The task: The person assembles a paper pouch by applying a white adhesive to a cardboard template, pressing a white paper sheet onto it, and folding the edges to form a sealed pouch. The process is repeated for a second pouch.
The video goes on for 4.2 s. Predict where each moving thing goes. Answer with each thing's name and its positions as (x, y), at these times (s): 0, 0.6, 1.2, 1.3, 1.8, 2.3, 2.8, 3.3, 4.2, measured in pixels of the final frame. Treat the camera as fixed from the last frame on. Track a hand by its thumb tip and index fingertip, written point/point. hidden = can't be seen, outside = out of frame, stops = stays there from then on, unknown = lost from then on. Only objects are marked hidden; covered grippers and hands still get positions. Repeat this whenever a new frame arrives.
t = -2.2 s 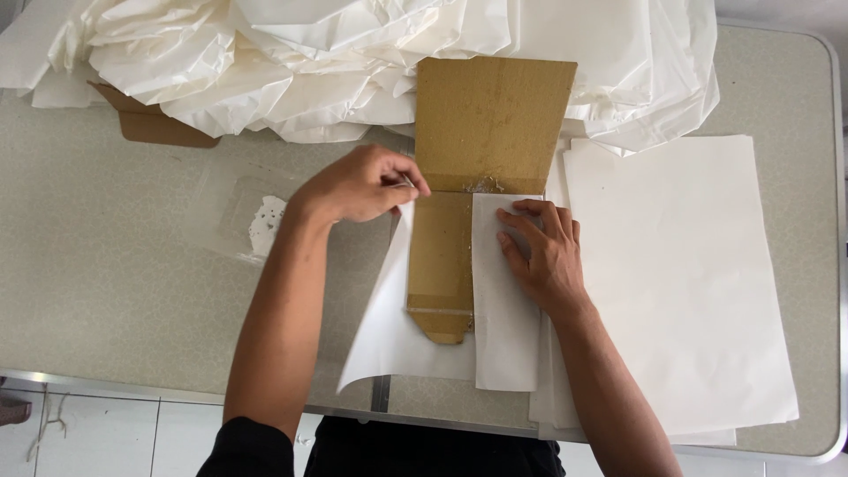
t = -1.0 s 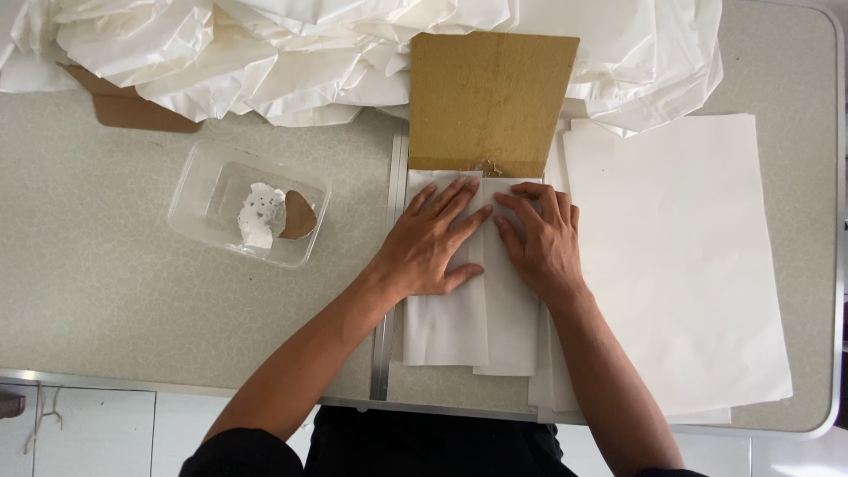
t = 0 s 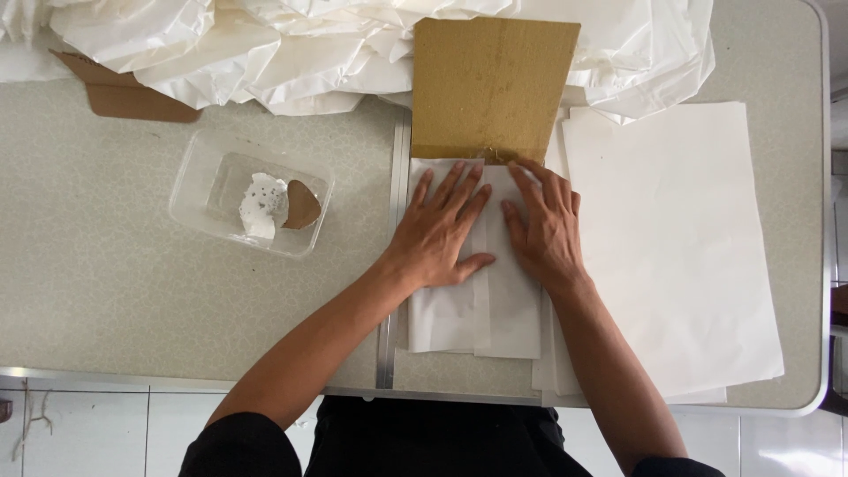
golden-brown cardboard template: (488, 106) (487, 130) (496, 129) (509, 119) (436, 94) (354, 167) (334, 174) (341, 183) (337, 211)
white paper sheet folded into a pouch: (480, 260) (476, 286) (477, 289) (481, 283) (504, 255) (494, 267) (499, 278) (491, 268) (494, 284)
left hand: (494, 262)/(491, 189) (488, 295)/(499, 230) (488, 298)/(502, 231) (474, 243)/(451, 184) (453, 233)/(443, 223) (340, 219)/(327, 190) (327, 225)/(312, 192) (350, 239)/(343, 230) (345, 263)/(325, 251)
right hand: (507, 201)/(509, 168) (539, 134)/(552, 126) (557, 128)/(564, 120) (580, 124)/(586, 115) (555, 210)/(569, 179) (558, 298)/(552, 269) (561, 295)/(557, 285) (536, 247)/(547, 240) (471, 192)/(483, 188)

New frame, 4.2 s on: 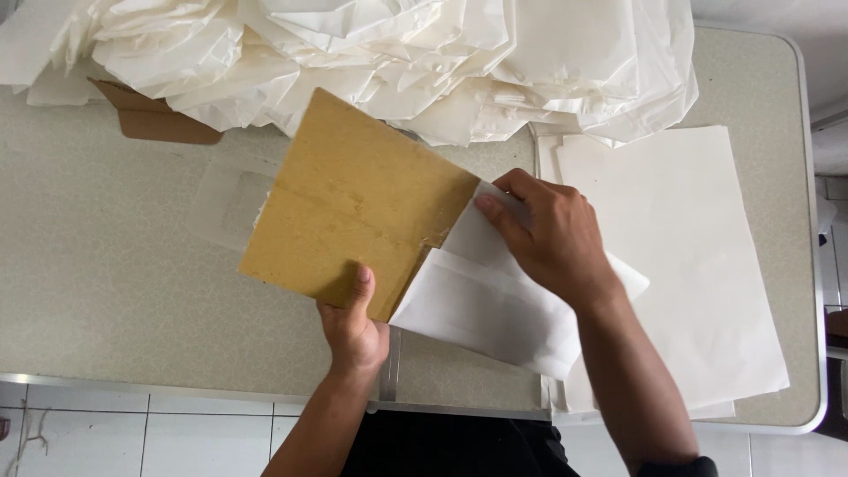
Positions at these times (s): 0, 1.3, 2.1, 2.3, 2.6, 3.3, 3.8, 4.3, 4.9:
golden-brown cardboard template: (366, 215) (446, 349) (462, 358) (460, 371) (458, 372) (452, 361) (454, 365) (455, 358) (461, 365)
white paper sheet folded into a pouch: (504, 289) (469, 207) (470, 212) (461, 216) (465, 221) (463, 213) (461, 221) (467, 214) (472, 213)
left hand: (361, 272)/(342, 260) (428, 294)/(426, 266) (424, 274)/(404, 244) (421, 233)/(413, 225) (423, 232)/(420, 247) (416, 202)/(412, 216) (420, 208)/(422, 206) (432, 229)/(422, 204) (431, 336)/(404, 263)
right hand: (483, 203)/(493, 200) (441, 196)/(443, 168) (531, 168)/(551, 127) (519, 160)/(558, 104) (481, 137)/(487, 127) (474, 127)/(474, 111) (477, 124)/(474, 124) (476, 114)/(473, 117) (482, 115)/(481, 116)

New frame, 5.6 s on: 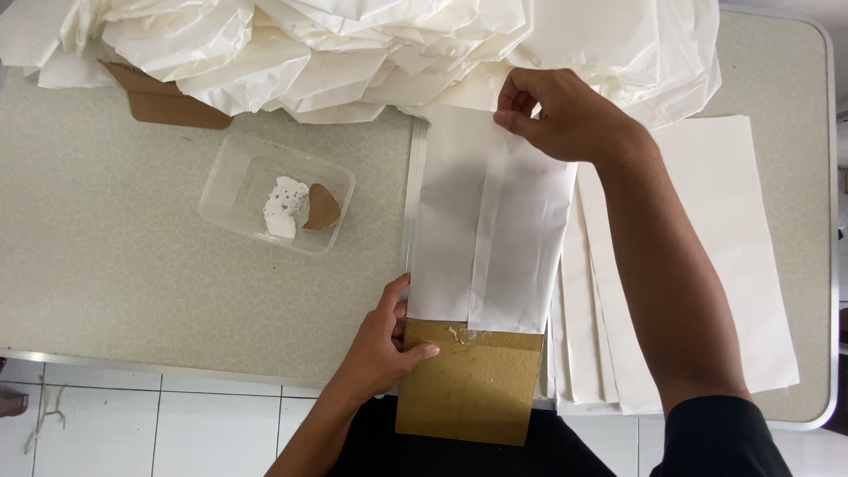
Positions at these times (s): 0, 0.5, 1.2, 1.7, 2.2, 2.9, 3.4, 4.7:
white paper sheet folded into a pouch: (490, 223) (492, 222) (489, 230) (490, 235) (486, 235) (489, 244) stops
left hand: (436, 348)/(414, 275) (438, 348)/(412, 275) (447, 331)/(414, 282) (474, 256)/(465, 227) (552, 262)/(561, 231) (485, 246)/(440, 199) (488, 247)/(457, 204) (495, 278)/(495, 182)
right hand: (502, 116)/(506, 122) (509, 116)/(513, 119) (488, 158)/(505, 139) (469, 177)/(482, 142) (474, 175)/(485, 151) (475, 213)/(482, 199) (503, 194)/(503, 167) (496, 259)/(495, 181)

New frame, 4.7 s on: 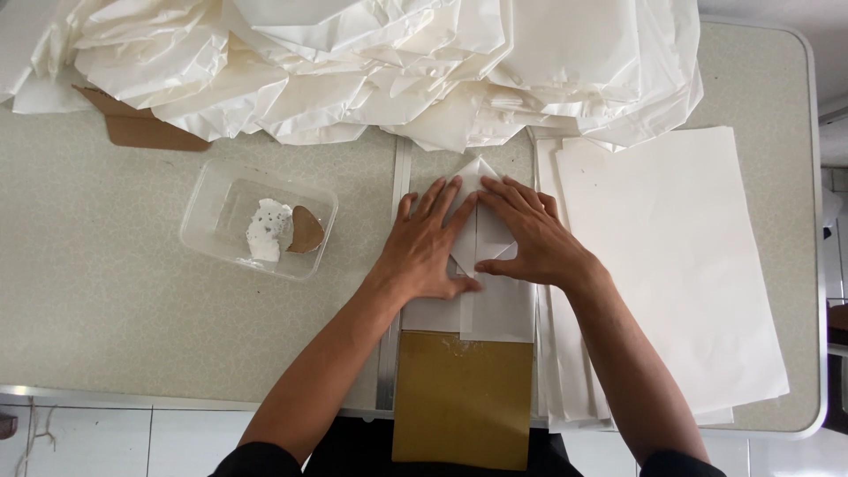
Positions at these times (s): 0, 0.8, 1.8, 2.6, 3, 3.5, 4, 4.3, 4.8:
white paper sheet folded into a pouch: (472, 257) (498, 256) (478, 255) (474, 254) (474, 251) (475, 251) (474, 251) (476, 249) (487, 255)
small brown cardboard glue spreader: (305, 229) (305, 229) (253, 220) (514, 244) (493, 252) (488, 271) (484, 264) (484, 279) (300, 247)
left hand: (478, 293)/(475, 197) (500, 243)/(496, 198) (502, 287)/(494, 207) (472, 228)/(490, 211) (473, 224)/(487, 210) (471, 226)/(490, 207) (471, 227)/(490, 208) (470, 226)/(489, 208) (471, 227)/(491, 196)
right hand: (478, 274)/(475, 196) (341, 240)/(335, 224) (268, 204)/(266, 207) (508, 247)/(502, 228) (484, 245)/(479, 233) (479, 261)/(477, 270) (479, 260)/(473, 256) (482, 285)/(478, 283) (312, 257)/(320, 235)

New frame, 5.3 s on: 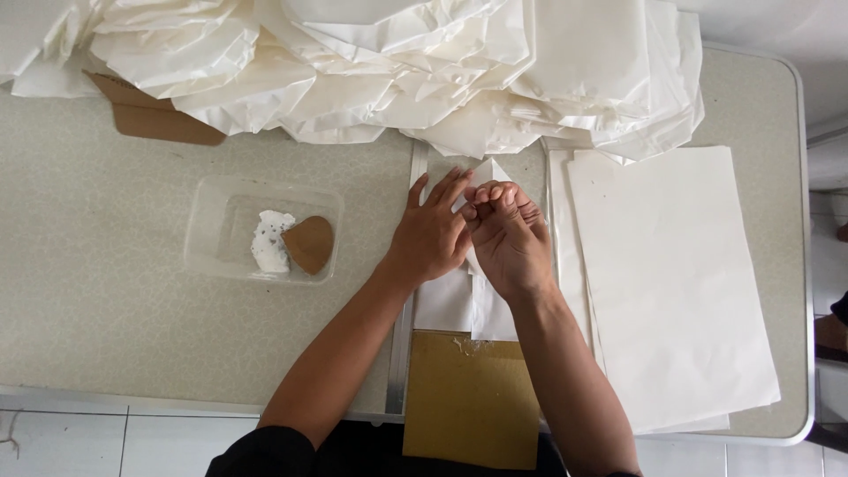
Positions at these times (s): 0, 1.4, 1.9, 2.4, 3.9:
left hand: (468, 233)/(475, 211) (450, 201)/(455, 175) (460, 203)/(469, 184) (453, 219)/(467, 216) (467, 238)/(460, 230)
right hand: (509, 194)/(491, 199) (490, 212)/(499, 175) (501, 202)/(499, 187) (499, 216)/(493, 211) (493, 236)/(498, 240)

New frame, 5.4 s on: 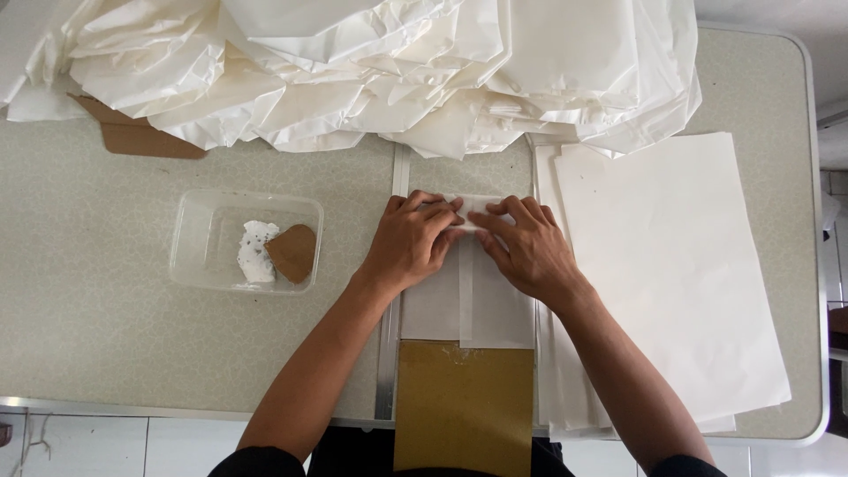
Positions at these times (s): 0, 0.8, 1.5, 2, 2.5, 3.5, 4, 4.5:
golden-brown cardboard template: (465, 400) (465, 400) (465, 402) (512, 344) (526, 346) (590, 335) (603, 326) (631, 330)
white paper sheet folded into a pouch: (468, 270) (466, 274) (452, 258) (417, 235) (439, 242) (474, 280) (465, 274) (467, 266)
left hand: (462, 230)/(458, 225) (455, 208)/(460, 188) (443, 178)/(449, 190) (319, 162)/(327, 177) (339, 171)/(348, 188) (394, 241)/(377, 261) (379, 239)/(380, 252) (375, 224)/(371, 237)
right hand: (479, 233)/(472, 220) (468, 230)/(491, 200) (489, 181)/(509, 148) (535, 279)/(553, 272) (560, 282)/(577, 292) (587, 246)/(610, 283) (625, 254)/(648, 290) (710, 282)/(735, 336)

